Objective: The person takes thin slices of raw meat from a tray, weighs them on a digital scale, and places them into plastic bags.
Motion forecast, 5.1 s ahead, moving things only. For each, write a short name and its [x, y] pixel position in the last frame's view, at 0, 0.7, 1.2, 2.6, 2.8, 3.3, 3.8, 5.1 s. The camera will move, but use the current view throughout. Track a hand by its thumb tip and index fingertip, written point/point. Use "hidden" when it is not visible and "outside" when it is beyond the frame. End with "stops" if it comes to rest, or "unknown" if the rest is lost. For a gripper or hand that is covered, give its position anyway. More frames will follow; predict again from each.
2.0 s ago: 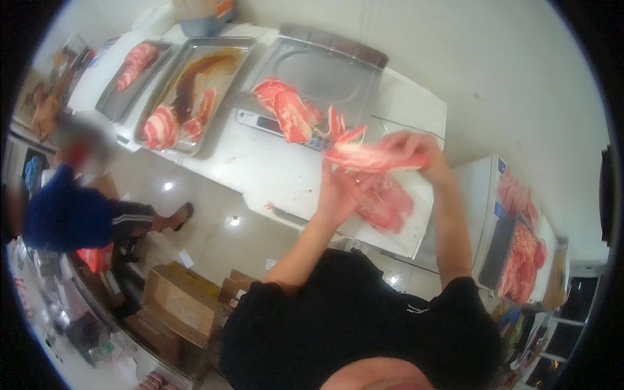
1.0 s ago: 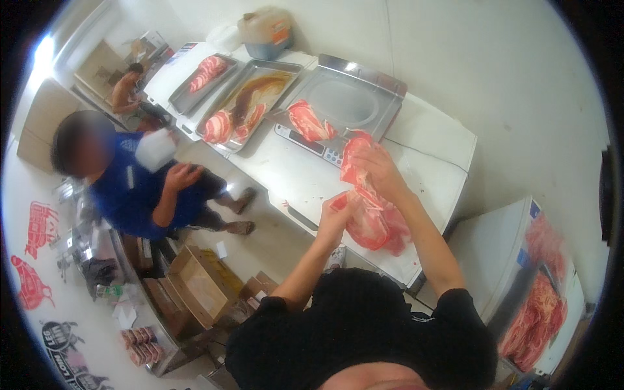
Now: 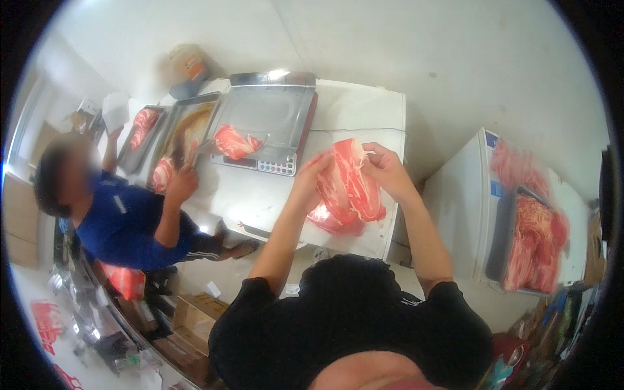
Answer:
thin raw meat slices: [351, 182] [381, 194] [396, 216] [406, 251] [394, 241] [340, 207] hidden hidden
clear plastic bag of sliced meat: [331, 216] [331, 216] [331, 216] [335, 204] [335, 203] [330, 202] [324, 203] [330, 201]
left hand: [326, 157]/[336, 152] [375, 171]/[378, 165] [383, 193]/[384, 187] [373, 236]/[365, 236] [373, 235]/[369, 235] [378, 238]/[378, 234] [372, 241]/[373, 236] [301, 202]/[296, 191]
right hand: [361, 164]/[355, 152] [406, 176]/[401, 165] [429, 204]/[397, 194] [432, 259]/[417, 242] [414, 251]/[401, 230] [369, 223]/[361, 208] [347, 208]/[342, 198] [373, 223]/[370, 212]

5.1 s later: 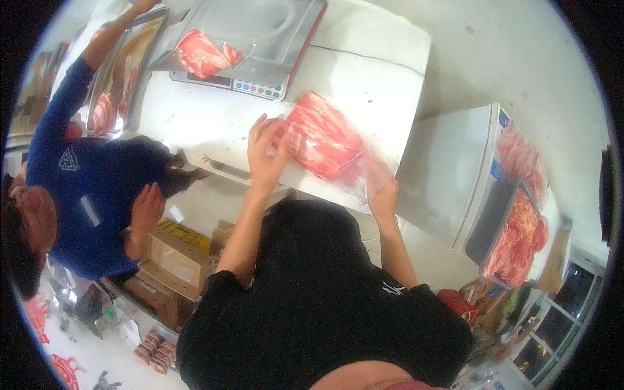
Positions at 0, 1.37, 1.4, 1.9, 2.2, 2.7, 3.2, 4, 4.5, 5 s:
thin raw meat slice: [201, 54] [210, 32] [207, 35] outside outside [381, 122] [406, 181] [376, 191] [337, 157] hidden
left hand: [287, 137]/[283, 122] [274, 138]/[272, 136] [274, 138]/[272, 135] [278, 139]/[276, 136] [244, 110]/[235, 100] [386, 113]/[388, 90] [393, 170]/[384, 148] [370, 183]/[369, 182] [373, 193]/[367, 185] [312, 140]/[305, 130]
right hand: [369, 173]/[368, 160] [228, 31]/[227, 26] [227, 34]/[225, 29] outside outside [433, 101]/[414, 70] [438, 177]/[405, 152] [373, 190]/[362, 175] [354, 152]/[341, 137] [358, 168]/[347, 151]

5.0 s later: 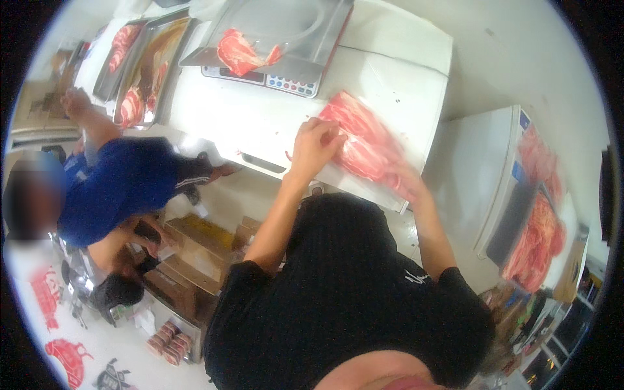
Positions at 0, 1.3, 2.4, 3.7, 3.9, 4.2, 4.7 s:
thin raw meat slice: [239, 53] [239, 53] [244, 51] [260, 98] [287, 106] [354, 111] [430, 151]
left hand: [343, 136]/[336, 126] [303, 135]/[299, 129] [308, 133]/[304, 132] [261, 90]/[264, 82] [292, 97]/[289, 88] [363, 104]/[362, 92] [414, 129]/[409, 129]
right hand: [387, 165]/[376, 148] [391, 173]/[395, 166] [245, 38]/[241, 21] [329, 117]/[314, 103] [347, 112]/[325, 95] [399, 118]/[364, 94] [460, 183]/[432, 139]

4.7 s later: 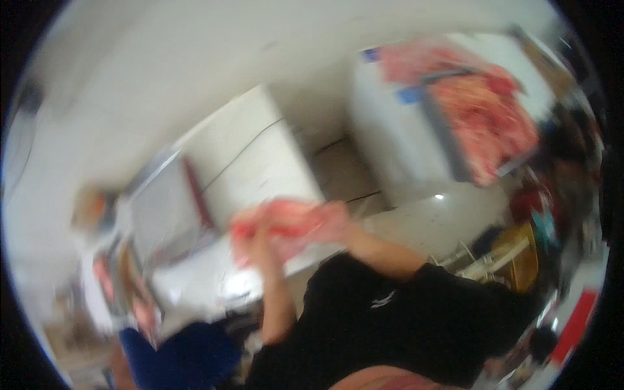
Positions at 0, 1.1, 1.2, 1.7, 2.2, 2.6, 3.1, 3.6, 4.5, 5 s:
thin raw meat slice: [273, 220] [381, 220] [374, 224] [305, 226] hidden hidden hidden hidden hidden hidden
left hand: [258, 216]/[254, 221] [327, 231]/[321, 238] [323, 234]/[318, 239] [314, 235]/[311, 231] [303, 236]/[299, 235] [256, 238]/[247, 229] [271, 237]/[256, 225] stops
right hand: [317, 208]/[271, 208] [411, 218]/[379, 209] [403, 221]/[370, 212] [331, 229]/[306, 224] [286, 230]/[269, 229] [299, 218]/[286, 220] [314, 225]/[309, 217] [308, 225]/[302, 221] [304, 226]/[293, 219] [319, 220]/[306, 212]

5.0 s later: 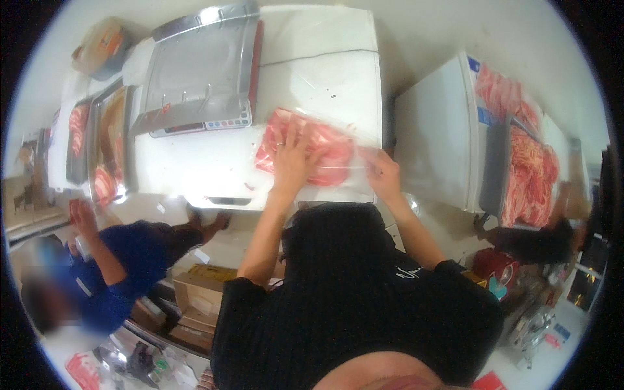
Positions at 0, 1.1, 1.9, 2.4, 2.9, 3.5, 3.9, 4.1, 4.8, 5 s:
clear plastic bag of sliced meat: [310, 149] [305, 150] [312, 151] [371, 156] [528, 230] [596, 176] [569, 178] stops
left hand: [322, 149]/[310, 125] [343, 186]/[345, 197] [330, 187]/[332, 197] [255, 146]/[262, 175] [507, 174]/[487, 197] [597, 137]/[595, 136] [560, 143]/[551, 138] [559, 126]/[553, 127] [492, 155]/[487, 158] [472, 152]/[470, 150]
right hand: [371, 162]/[366, 148] [367, 139]/[369, 142] [366, 133]/[371, 140] [436, 120]/[424, 147] [537, 235]/[521, 250] [602, 176]/[599, 171] [546, 181]/[541, 179] [541, 187]/[539, 186] [545, 206]/[545, 203] [552, 192]/[551, 191]

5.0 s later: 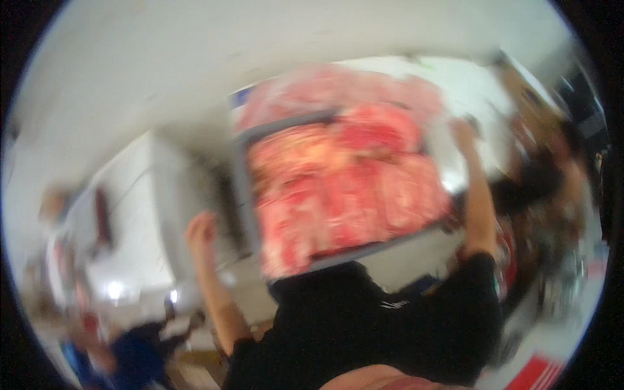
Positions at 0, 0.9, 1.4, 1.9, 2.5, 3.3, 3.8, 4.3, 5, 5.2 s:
empty clear plastic bag with label: hidden [439, 95] [431, 129] [455, 135] [246, 256] outside [125, 293] [135, 271] [126, 285] [131, 276]
left hand: [202, 219]/[207, 217] [201, 207]/[208, 212] [194, 205]/[201, 211] [185, 216]/[192, 222] [129, 282]/[114, 266] outside [106, 304]/[104, 294] [135, 289]/[128, 284] [134, 292]/[131, 283] [137, 291]/[140, 283]
right hand: [449, 126]/[448, 125] [477, 85]/[476, 91] [455, 150]/[450, 144] [485, 168]/[480, 156] [302, 245]/[285, 218] outside [169, 294]/[151, 293] [206, 294]/[201, 274] [207, 313]/[203, 295] [206, 312]/[205, 294]

